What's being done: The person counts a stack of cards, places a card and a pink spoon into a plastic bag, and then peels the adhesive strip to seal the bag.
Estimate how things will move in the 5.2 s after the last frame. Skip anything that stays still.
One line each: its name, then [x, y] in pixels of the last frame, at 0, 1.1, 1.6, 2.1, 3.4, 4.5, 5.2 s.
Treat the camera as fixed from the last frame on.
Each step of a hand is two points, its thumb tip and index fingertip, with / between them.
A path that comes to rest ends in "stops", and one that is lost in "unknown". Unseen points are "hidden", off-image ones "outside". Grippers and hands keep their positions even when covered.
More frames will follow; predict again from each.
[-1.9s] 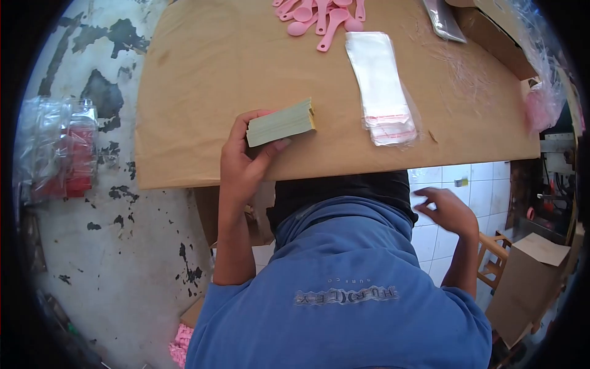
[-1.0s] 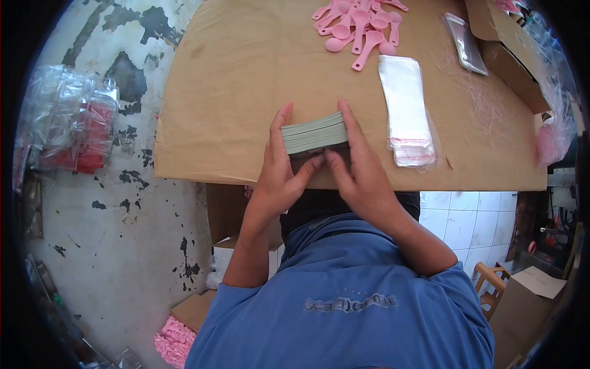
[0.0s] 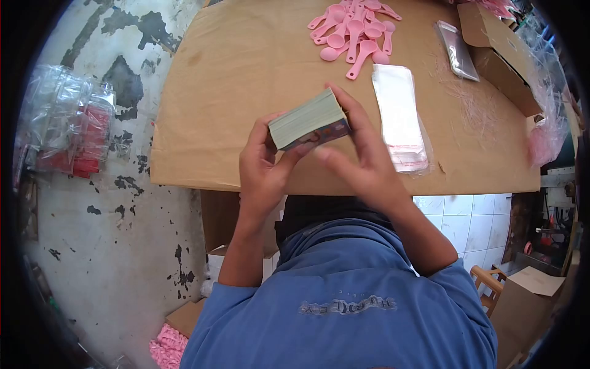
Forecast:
stack of printed cards: [309, 121] [316, 125] [305, 129] [308, 135] stops
left hand: [305, 140]/[288, 113] [308, 149]/[297, 114] [290, 145]/[268, 104] [300, 152]/[281, 109] [303, 152]/[283, 106] [301, 152]/[286, 110] [293, 151]/[285, 119]
right hand: [324, 153]/[334, 88] [335, 148]/[343, 94] [320, 147]/[330, 118] [327, 152]/[331, 121] [325, 151]/[335, 118] [322, 155]/[335, 110] [321, 152]/[331, 115]

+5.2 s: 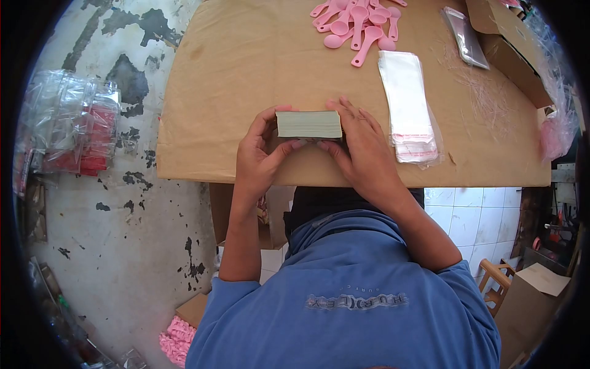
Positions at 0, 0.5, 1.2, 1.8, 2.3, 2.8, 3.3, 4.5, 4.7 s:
stack of printed cards: [309, 125] [344, 106] [451, 106] [435, 105] [447, 100] stops
left hand: [297, 142]/[288, 108] [316, 133]/[302, 100] [402, 134]/[381, 90] [396, 143]/[382, 98] [396, 147]/[384, 102] [369, 145]/[355, 100] [349, 236]/[356, 225] unknown
right hand: [326, 141]/[335, 103] [353, 136]/[371, 85] [460, 97]/[454, 108] [441, 95]/[438, 110] [452, 91]/[453, 102] [505, 102]/[498, 100] [404, 225]/[398, 221] [395, 192]/[398, 186] [378, 195]/[381, 189]

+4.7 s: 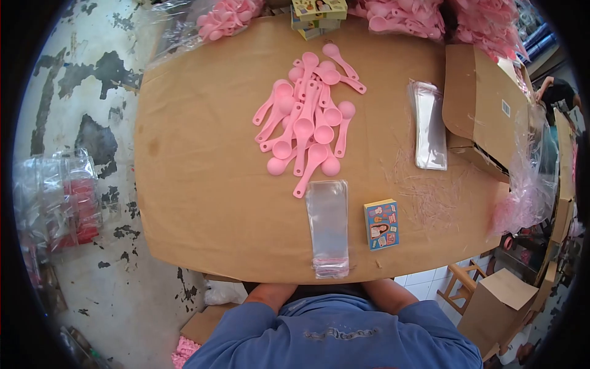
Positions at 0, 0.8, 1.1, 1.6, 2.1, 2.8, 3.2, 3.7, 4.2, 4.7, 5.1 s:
right hand: [332, 251]/[336, 244] [341, 253]/[344, 246] [341, 253]/[343, 246] [330, 250]/[332, 242] [319, 241]/[321, 233] [322, 234]/[325, 228] [319, 226]/[317, 223] [318, 230]/[312, 225] [286, 253]/[289, 251] [324, 290]/[320, 278] [380, 317]/[377, 310]

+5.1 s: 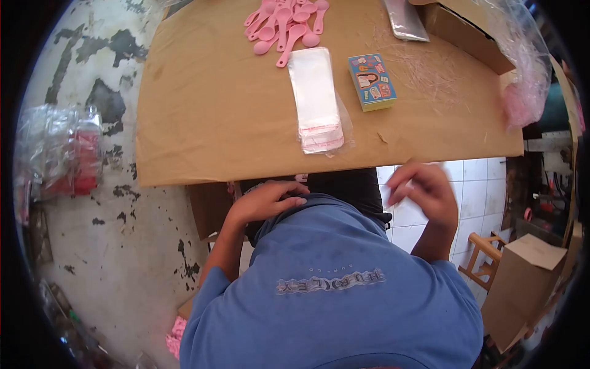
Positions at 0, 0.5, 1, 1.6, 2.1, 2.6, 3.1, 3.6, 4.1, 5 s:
clear plastic bag: hidden hidden [314, 97] [289, 86] [264, 90] [250, 97] [241, 91] [275, 98] [257, 90] [241, 97]
blue printed card: hidden hidden hidden hidden [375, 70] [338, 74] [293, 104] [293, 105] [258, 91] [237, 93]
left hand: [302, 203]/[306, 192] [254, 147]/[264, 148] [309, 102]/[288, 108] [280, 98]/[278, 100] [262, 103]/[259, 105] [250, 103]/[253, 102] [228, 88]/[235, 80] [263, 88]/[269, 77] [260, 101]/[263, 85] [230, 80]/[241, 58]
right hand: [398, 195]/[391, 183] [408, 95]/[414, 98] [407, 97]/[413, 100] [399, 88]/[405, 89] [376, 71]/[389, 79] [343, 80]/[342, 86] [297, 108]/[299, 106] [302, 109]/[304, 104] [277, 96]/[283, 93] [265, 108]/[277, 98]

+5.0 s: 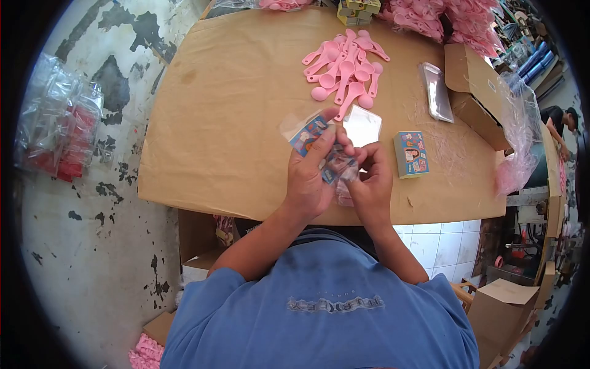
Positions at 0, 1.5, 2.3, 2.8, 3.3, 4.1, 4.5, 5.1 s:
clear plastic bag: [321, 148] [272, 134] [304, 150] [337, 174] [332, 179] [346, 184] [330, 176] [330, 183]
blue printed card: [318, 143] [263, 128] [301, 147] [328, 159] [332, 181] [345, 193] [331, 178] [329, 185]
pink plastic spoon: [375, 78] [339, 173] [296, 137] [327, 150] [327, 206] [327, 202] [327, 200] [328, 208]
left hand: [325, 131]/[332, 110] [237, 107]/[259, 94] [287, 122]/[306, 114] [316, 131]/[338, 126] [339, 160]/[340, 137] [347, 179]/[344, 145] [330, 163]/[333, 148] [313, 165]/[317, 157]
right hand: [338, 165]/[351, 158] [356, 192]/[350, 182] [327, 189]/[326, 171] [344, 175]/[333, 161] [363, 159]/[378, 134] [385, 134]/[391, 128] [378, 161]/[372, 152] [356, 165]/[347, 164]

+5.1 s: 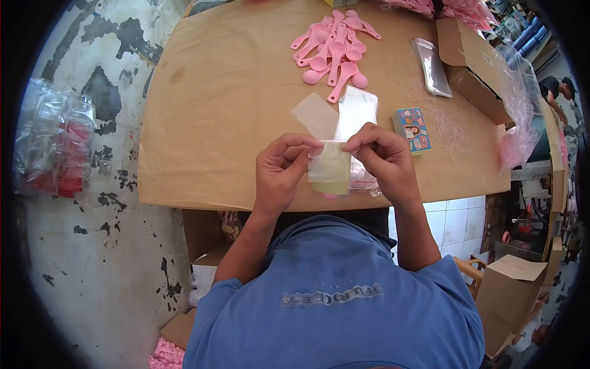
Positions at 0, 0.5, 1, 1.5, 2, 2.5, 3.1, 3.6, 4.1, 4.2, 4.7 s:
clear plastic bag: [329, 167] [336, 166] [240, 134] [217, 134] stops
blue printed card: [329, 170] [336, 167] [240, 135] [218, 137] stops
pink plastic spoon: [330, 194] [336, 194] [237, 136] [212, 130] stops
clear plastic bag: [317, 118] [317, 118] [317, 118] [335, 124] [317, 140] [301, 137] [309, 134] [313, 132] [323, 143] [325, 143] [317, 132]
blue printed card: hidden hidden hidden hidden [414, 128] [434, 124] [376, 140] [371, 147] [345, 157] [343, 150] [329, 145]
left hand: [310, 150]/[313, 141] [325, 159]/[321, 141] [237, 143]/[233, 131] [256, 155]/[263, 142] [327, 141]/[331, 133] [309, 134]/[314, 124] [312, 129]/[314, 116] [310, 129]/[313, 115] [327, 138]/[331, 122] [328, 137]/[331, 120] [338, 143]/[336, 117]
right hand: [354, 147]/[346, 146] [352, 155]/[355, 144] [363, 154]/[364, 140] [364, 141]/[368, 135] [424, 131]/[436, 130] [438, 127]/[436, 124] [388, 145]/[383, 145] [382, 151]/[378, 152] [359, 160]/[355, 155] [363, 154]/[361, 149] [350, 149]/[347, 145]

